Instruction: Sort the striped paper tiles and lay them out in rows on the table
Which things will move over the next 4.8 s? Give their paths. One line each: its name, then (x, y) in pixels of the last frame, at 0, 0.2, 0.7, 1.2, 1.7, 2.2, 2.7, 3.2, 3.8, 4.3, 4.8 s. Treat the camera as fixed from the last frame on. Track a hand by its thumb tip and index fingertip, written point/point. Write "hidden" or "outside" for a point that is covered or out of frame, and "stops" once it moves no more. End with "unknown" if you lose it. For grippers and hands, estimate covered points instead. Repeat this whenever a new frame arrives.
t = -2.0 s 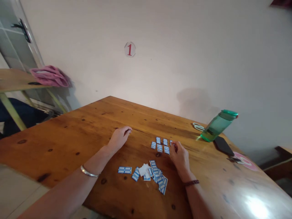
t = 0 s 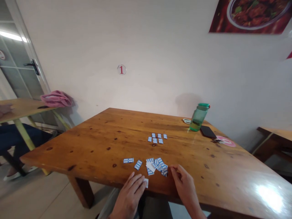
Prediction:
small stack of blue-striped paper tiles: (146, 183) (145, 186) (139, 169) (123, 169) (121, 180) (124, 181) (139, 167) (142, 168) stops
blue-striped paper tile: hidden hidden hidden hidden hidden hidden (153, 161) (144, 168) stops
left hand: (140, 191)/(149, 182) (141, 192)/(148, 186) (140, 167)/(140, 168) (124, 170)/(123, 166) (122, 181)/(122, 176) (125, 181)/(125, 177) (140, 168)/(139, 166) (144, 170)/(144, 169) (142, 170)/(144, 170) (144, 169)/(146, 169) (144, 169)/(143, 170)
right hand: (171, 167)/(169, 170) (171, 168)/(169, 170) (166, 172)/(163, 167) (164, 173)/(163, 168) (156, 171)/(155, 164) (156, 167)/(153, 172) (153, 163)/(155, 167) (146, 169)/(149, 177) (145, 170)/(148, 177) (144, 171)/(147, 177) (147, 169)/(149, 176)

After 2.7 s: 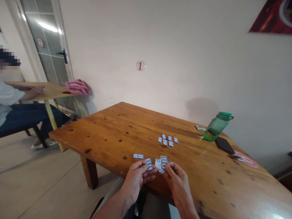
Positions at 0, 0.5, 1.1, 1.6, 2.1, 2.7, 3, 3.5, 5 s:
small stack of blue-striped paper tiles: (149, 164) (153, 166) (153, 168) (153, 169) (154, 168) (151, 168) (147, 166) (147, 167) (156, 175)
blue-striped paper tile: (164, 161) (155, 166) (154, 168) (154, 168) (156, 167) hidden hidden hidden hidden
left hand: (150, 165)/(150, 163) (155, 169)/(155, 167) (154, 167)/(154, 168) (156, 168)/(156, 168) (155, 168)/(154, 168) (154, 166)/(153, 167) (149, 164)/(149, 165) (150, 165)/(149, 165) (159, 172)/(158, 172)
right hand: (165, 164)/(166, 168) (157, 168)/(158, 176) (156, 169)/(157, 175) (155, 169)/(156, 176) (158, 168)/(159, 176) (164, 168)/(163, 173) (177, 173)/(174, 167) (173, 174)/(169, 168) (173, 178)/(169, 174)

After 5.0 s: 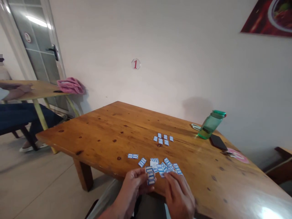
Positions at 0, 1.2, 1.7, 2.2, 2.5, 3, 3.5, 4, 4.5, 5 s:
small stack of blue-striped paper tiles: (150, 176) (151, 179) (147, 180) (145, 181) (145, 181) (146, 182) (150, 188) (153, 194) (154, 195) (146, 192)
blue-striped paper tile: (162, 173) (151, 186) hidden hidden hidden hidden hidden hidden hidden hidden
blue-striped paper tile: hidden hidden (161, 167) (159, 179) (159, 188) (159, 192) (158, 196) (156, 196) hidden hidden
left hand: (153, 173)/(152, 173) (155, 179)/(158, 180) (150, 178)/(150, 179) (148, 179)/(148, 178) (148, 179)/(147, 179) (149, 181)/(149, 181) (155, 186)/(154, 188) (159, 192)/(158, 194) (159, 196)/(160, 197) (150, 191)/(150, 192)
right hand: (167, 179)/(163, 174) (160, 192)/(151, 184) (163, 181)/(162, 171) (160, 194)/(160, 181) (164, 196)/(158, 189) (172, 192)/(168, 186) (160, 191)/(160, 188) (157, 190)/(156, 195) (159, 193)/(157, 198) (160, 197)/(159, 186)

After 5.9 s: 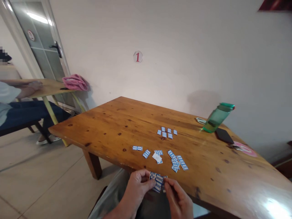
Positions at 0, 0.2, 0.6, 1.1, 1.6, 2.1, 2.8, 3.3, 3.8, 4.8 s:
small stack of blue-striped paper tiles: (156, 182) (157, 181) (161, 184) (158, 184) (160, 184) (159, 185) (153, 181) (157, 185) (158, 183) (158, 192)
left hand: (159, 181)/(156, 181) (163, 184)/(157, 184) (163, 183)/(163, 185) (161, 184)/(157, 185) (163, 183)/(164, 187) (164, 185)/(166, 189) (157, 180)/(158, 181) (161, 184)/(163, 186) (163, 184)/(164, 189) (162, 189)/(159, 190)
right hand: (166, 183)/(162, 182) (160, 184)/(160, 189) (166, 183)/(162, 186) (162, 184)/(163, 192) (164, 184)/(164, 192) (162, 184)/(161, 190) (169, 185)/(169, 177) (161, 187)/(163, 194) (160, 190)/(160, 177) (162, 185)/(162, 195)

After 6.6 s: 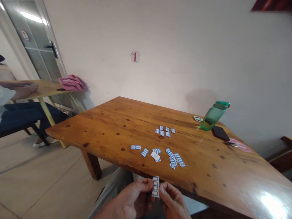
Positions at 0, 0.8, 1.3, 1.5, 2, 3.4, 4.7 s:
small stack of blue-striped paper tiles: (156, 186) (155, 183) (157, 182) (157, 183) (159, 182) (160, 134) (159, 139)
left hand: (157, 182)/(155, 184) (155, 179)/(150, 185) (158, 183)/(157, 187) (158, 183)/(156, 186) (155, 180)/(151, 182) (151, 135)/(154, 130) (152, 150)/(156, 138)

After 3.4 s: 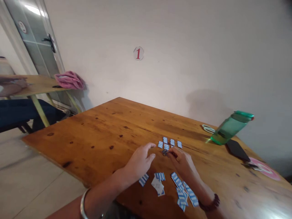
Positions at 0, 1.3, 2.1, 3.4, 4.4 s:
small stack of blue-striped paper tiles: (165, 152) (162, 156) (163, 153) (189, 148) (181, 152)
left hand: (154, 155)/(158, 147) (154, 173)/(159, 155) (164, 154)/(161, 154) (153, 141)/(154, 140) (153, 142)/(154, 144)
right hand: (168, 152)/(167, 157) (165, 158)/(162, 159) (162, 153)/(163, 159) (189, 148)/(191, 153) (184, 151)/(183, 155)

